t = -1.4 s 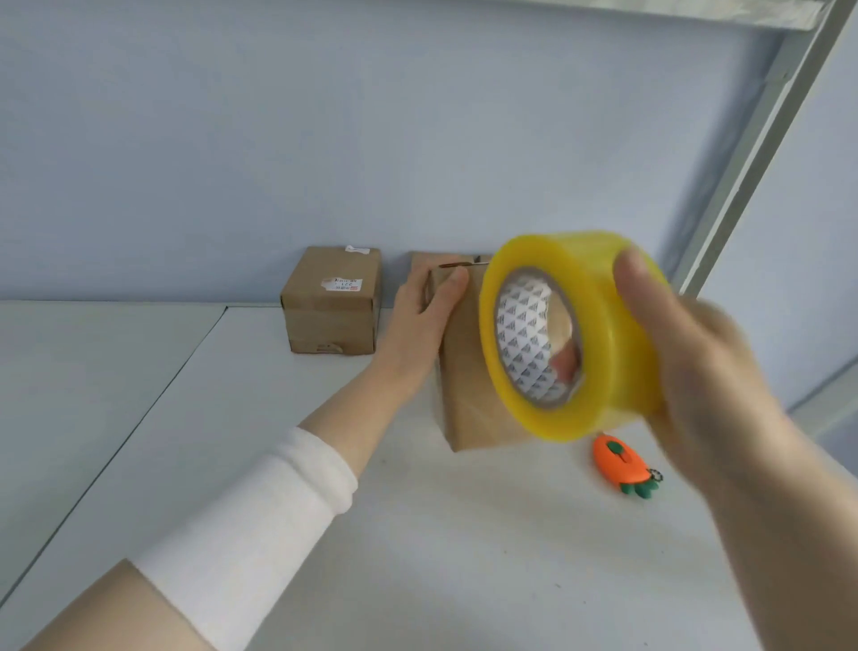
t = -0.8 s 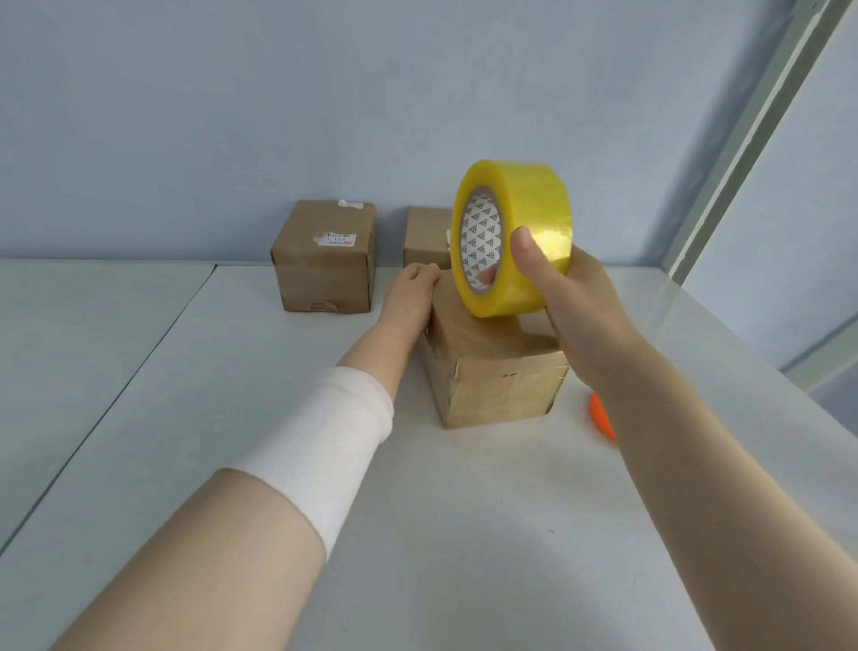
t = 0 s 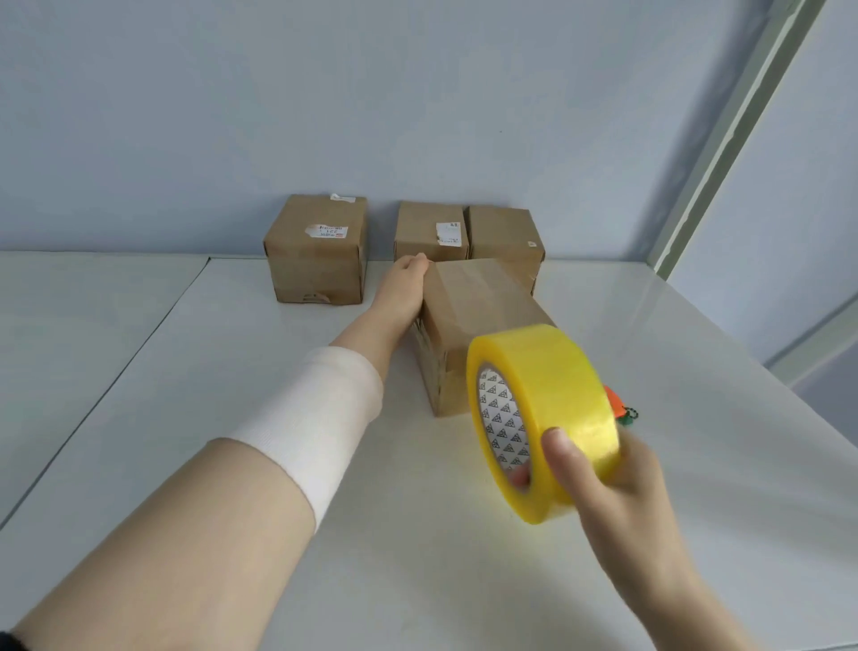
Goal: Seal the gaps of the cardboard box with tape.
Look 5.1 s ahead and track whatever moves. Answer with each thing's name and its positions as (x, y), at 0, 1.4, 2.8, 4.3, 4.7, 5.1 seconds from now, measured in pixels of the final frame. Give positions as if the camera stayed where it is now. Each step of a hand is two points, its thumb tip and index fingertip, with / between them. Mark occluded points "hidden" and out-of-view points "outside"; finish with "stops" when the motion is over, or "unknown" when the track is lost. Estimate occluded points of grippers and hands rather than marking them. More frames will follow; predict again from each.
yellow tape roll: (540, 421) (491, 159) (517, 219) (583, 488) (538, 423) (551, 443)
small cardboard box with dark smudge: (480, 322) (473, 321) (493, 356) (493, 355) (473, 325) (482, 309)
left hand: (423, 252)/(437, 268) (433, 231)/(468, 257) (436, 240)/(450, 266) (498, 262)/(476, 230) (516, 318)/(502, 268) (506, 277)/(494, 257)
right hand: (557, 451)/(518, 443) (503, 113)/(467, 165) (532, 93)/(507, 200) (587, 402)/(554, 467) (542, 362)/(514, 385) (559, 374)/(533, 406)

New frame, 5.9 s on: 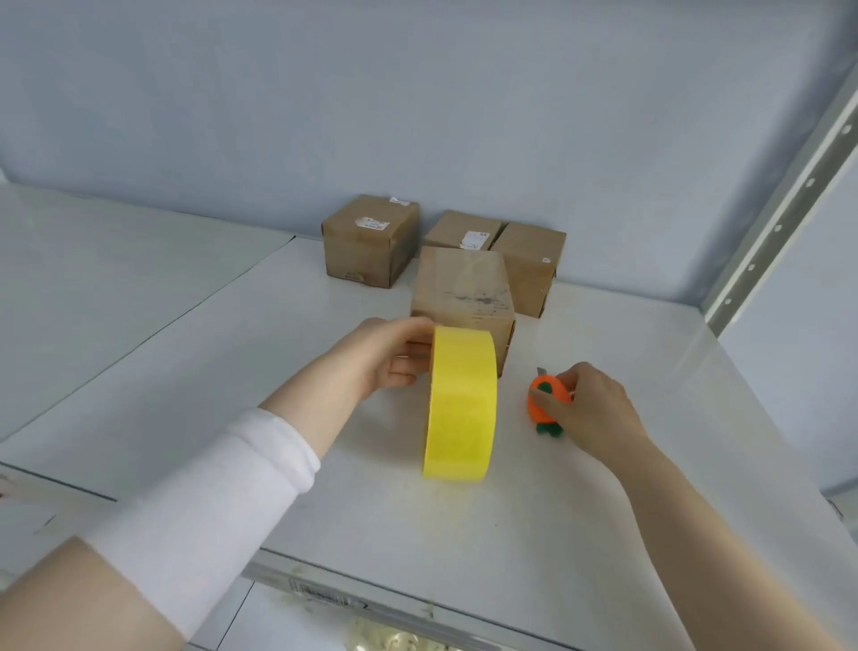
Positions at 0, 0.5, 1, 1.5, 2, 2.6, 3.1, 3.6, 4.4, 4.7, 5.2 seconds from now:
yellow tape roll: (460, 403) (471, 405) (473, 408) (467, 414) (396, 375) (220, 322) (227, 314) (245, 309) (277, 263) stops
orange carrot-shaped cutter: (547, 403) (480, 299) (475, 310) (514, 299) (450, 248) (301, 237) (324, 251) (321, 274) stops
small cardboard box with dark smudge: (464, 298) (464, 298) (464, 298) (464, 298) (464, 298) (464, 298) (464, 298) (464, 298) (459, 362) stops
left hand: (441, 331)/(444, 341) (445, 329)/(445, 337) (445, 331)/(446, 340) (446, 325)/(448, 334) (392, 288)/(396, 292) (231, 236)/(231, 241) (251, 252)/(201, 187) (268, 231)/(279, 233) (456, 291)/(463, 260) (459, 300)/(465, 268) (452, 307)/(468, 280)
right hand: (534, 387)/(552, 388) (461, 315)/(453, 293) (450, 322)/(443, 303) (491, 302)/(495, 289) (416, 231)/(420, 231) (225, 226)/(236, 209) (261, 222)/(261, 217) (399, 219)/(396, 213) (460, 297)/(467, 259) stops

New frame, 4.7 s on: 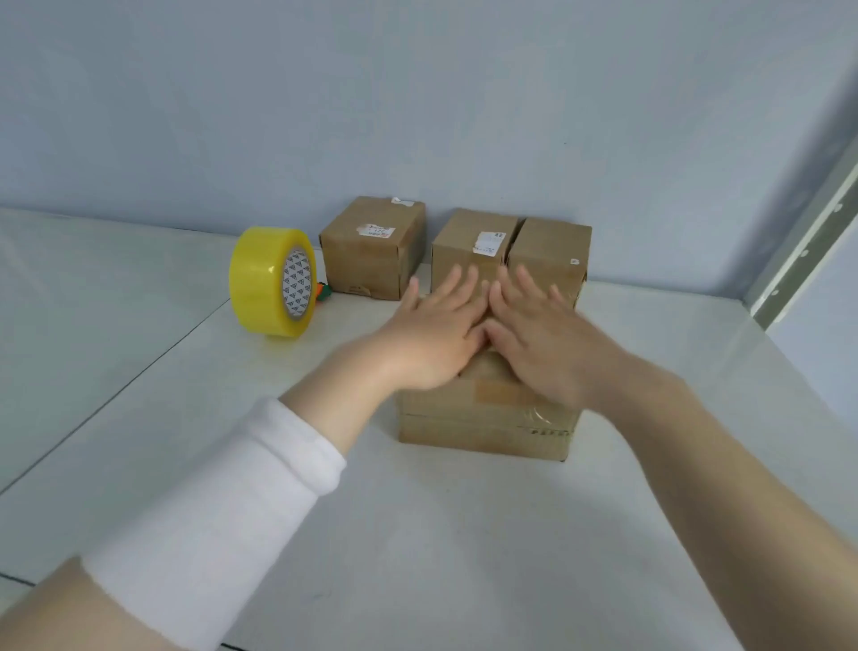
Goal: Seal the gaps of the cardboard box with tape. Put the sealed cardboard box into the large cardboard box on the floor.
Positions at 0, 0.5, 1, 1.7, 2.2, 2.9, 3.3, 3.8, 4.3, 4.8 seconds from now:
small cardboard box with dark smudge: (488, 395) (488, 390) (482, 375) (485, 372) (478, 395) (492, 404) (491, 405) (556, 399) outside hidden
left hand: (483, 319)/(485, 279) (476, 330)/(491, 294) (445, 384)/(420, 287) (404, 299)/(459, 326) (492, 384)/(506, 291) (397, 328)/(443, 353) (437, 431)/(404, 318) (469, 398)/(467, 298) outside/(729, 587) unknown
right hand: (487, 318)/(488, 277) (488, 326)/(490, 277) (526, 394)/(538, 311) (579, 323)/(512, 334) (496, 337)/(497, 283) (599, 334)/(538, 365) (595, 371)/(539, 350) (592, 427)/(596, 355) unknown

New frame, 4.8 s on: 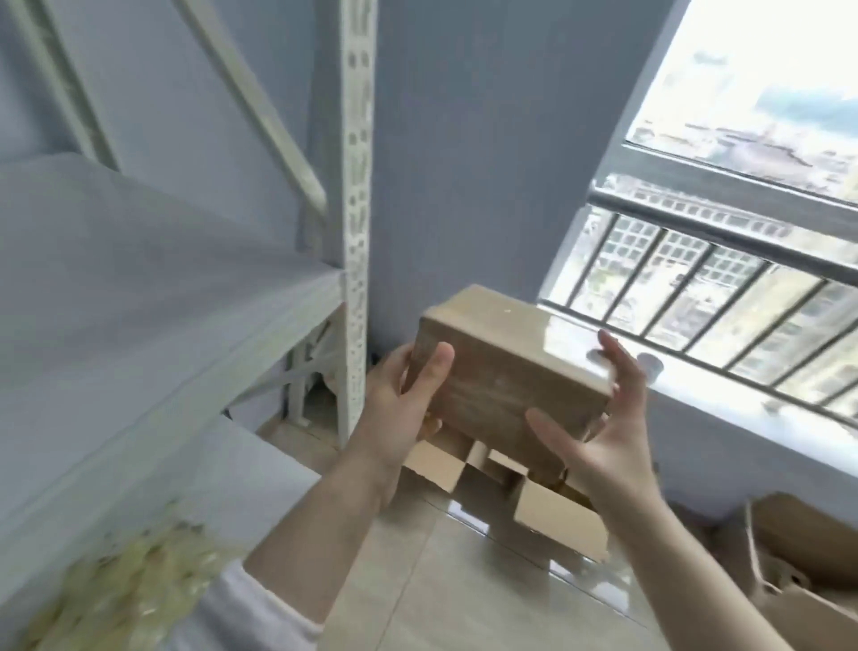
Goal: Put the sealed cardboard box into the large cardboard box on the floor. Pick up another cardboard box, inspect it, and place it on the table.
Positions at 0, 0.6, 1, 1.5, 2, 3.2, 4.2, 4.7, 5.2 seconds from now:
small cardboard box with dark smudge: (512, 380) (522, 374) (492, 365) (464, 401) (463, 418) (467, 416) (467, 416) hidden hidden
left hand: (453, 355)/(451, 339) (498, 346)/(494, 346) (491, 371)/(471, 368) (454, 409)/(447, 406) (451, 431)/(445, 424) (455, 391)/(455, 398) (376, 411)/(386, 398) (32, 198)/(39, 172) outside
right hand: (524, 425)/(590, 329) (556, 382)/(546, 382) (506, 376)/(505, 382) (468, 412)/(473, 418) (463, 433)/(463, 437) (495, 396)/(485, 404) (425, 399)/(416, 401) (171, 187)/(154, 192) outside

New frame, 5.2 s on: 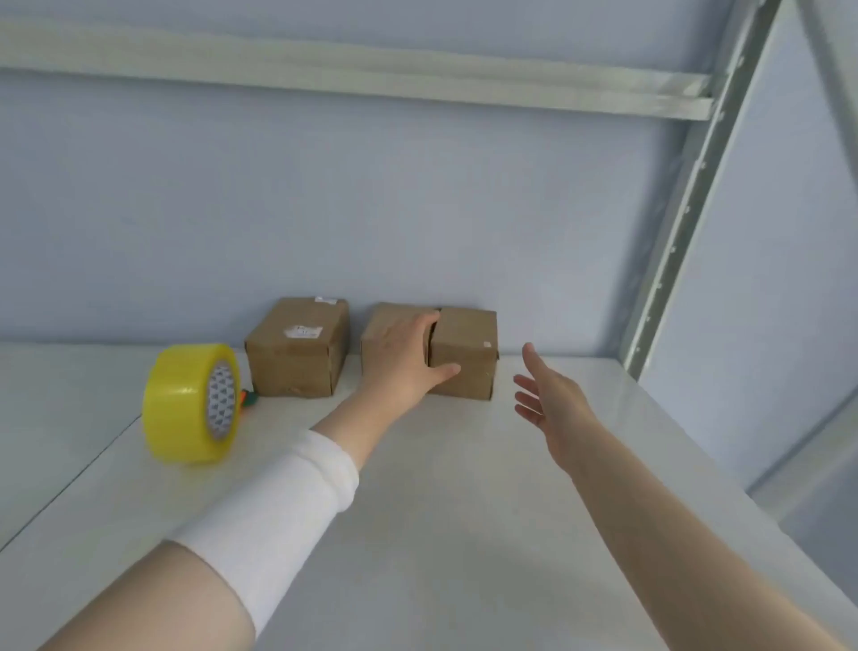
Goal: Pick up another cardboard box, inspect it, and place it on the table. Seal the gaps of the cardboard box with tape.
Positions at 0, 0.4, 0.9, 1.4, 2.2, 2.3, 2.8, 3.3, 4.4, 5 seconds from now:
yellow tape roll: (192, 403) (192, 403) (192, 403) (192, 403) (192, 403) (192, 403) (192, 403) (192, 403) (182, 428) (147, 506)
orange carrot-shaped cutter: (247, 399) (247, 399) (247, 399) (247, 399) (247, 399) (247, 399) (247, 399) (247, 399) (247, 399) (209, 387)
small cardboard box with black printed markings: (465, 350) (463, 348) (496, 316) (502, 346) (461, 399) (463, 427) (470, 449) (439, 456) (407, 482) (407, 482)
left hand: (460, 361)/(436, 309) (461, 358)/(456, 327) (500, 298)/(463, 298) (475, 344)/(487, 333) (422, 323)/(382, 297) (436, 333)/(412, 296) (420, 355)/(425, 351) (418, 389)/(433, 409) (181, 345)/(183, 364) (104, 407)/(162, 407)
right hand: (522, 343)/(517, 361) (490, 339)/(484, 354) (496, 332)/(521, 320) (514, 359)/(533, 327) (507, 421)/(483, 370) (514, 438)/(480, 379) (517, 397)/(485, 406) (472, 414)/(470, 383) (246, 324)/(257, 317) (140, 373)/(134, 372)

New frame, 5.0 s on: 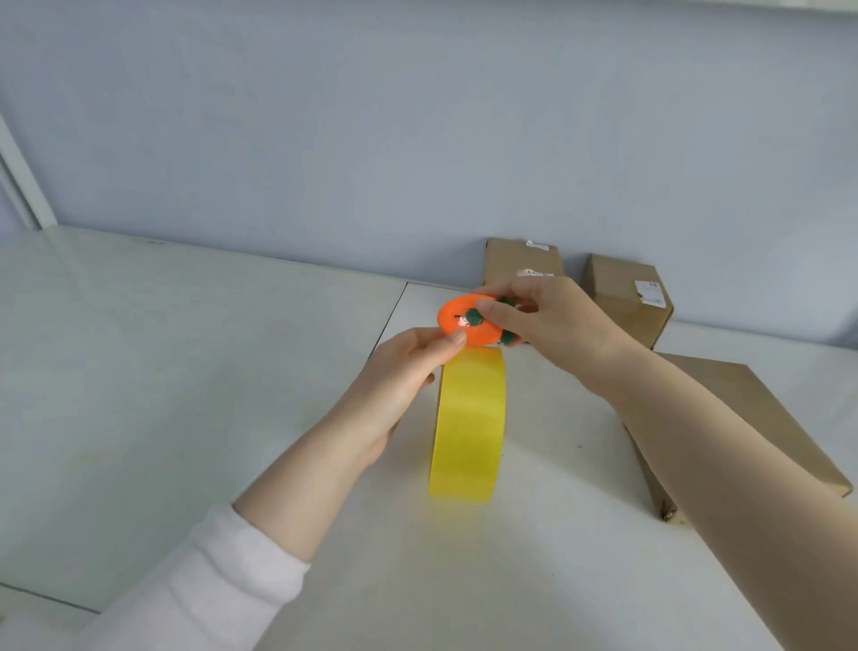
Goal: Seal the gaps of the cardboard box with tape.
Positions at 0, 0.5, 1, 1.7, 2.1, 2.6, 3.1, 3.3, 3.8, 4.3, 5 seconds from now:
yellow tape roll: (468, 423) (483, 428) (548, 388) (790, 389) (825, 346) (759, 342) (761, 344) (768, 348) (793, 343) (789, 349) (800, 353)
orange carrot-shaped cutter: (473, 319) (507, 317) (656, 299) (795, 498) hidden hidden hidden hidden outside stops
left hand: (470, 329)/(472, 335) (494, 336)/(483, 356) (572, 281)/(548, 305) (790, 251)/(790, 267) (750, 221)/(750, 221) (691, 270)/(675, 264) (681, 312)/(660, 301) (664, 325)/(653, 302) (672, 322)/(644, 297) (662, 351)/(649, 348) (681, 333)/(693, 349)
right hand: (473, 300)/(461, 298) (509, 298)/(515, 299) (668, 286)/(661, 270) (819, 473)/(829, 460) outside/(807, 350) (770, 378)/(745, 359) (809, 347)/(745, 349) (828, 298)/(774, 326) outside/(813, 329) (849, 248)/(790, 322) (828, 256)/(812, 309)

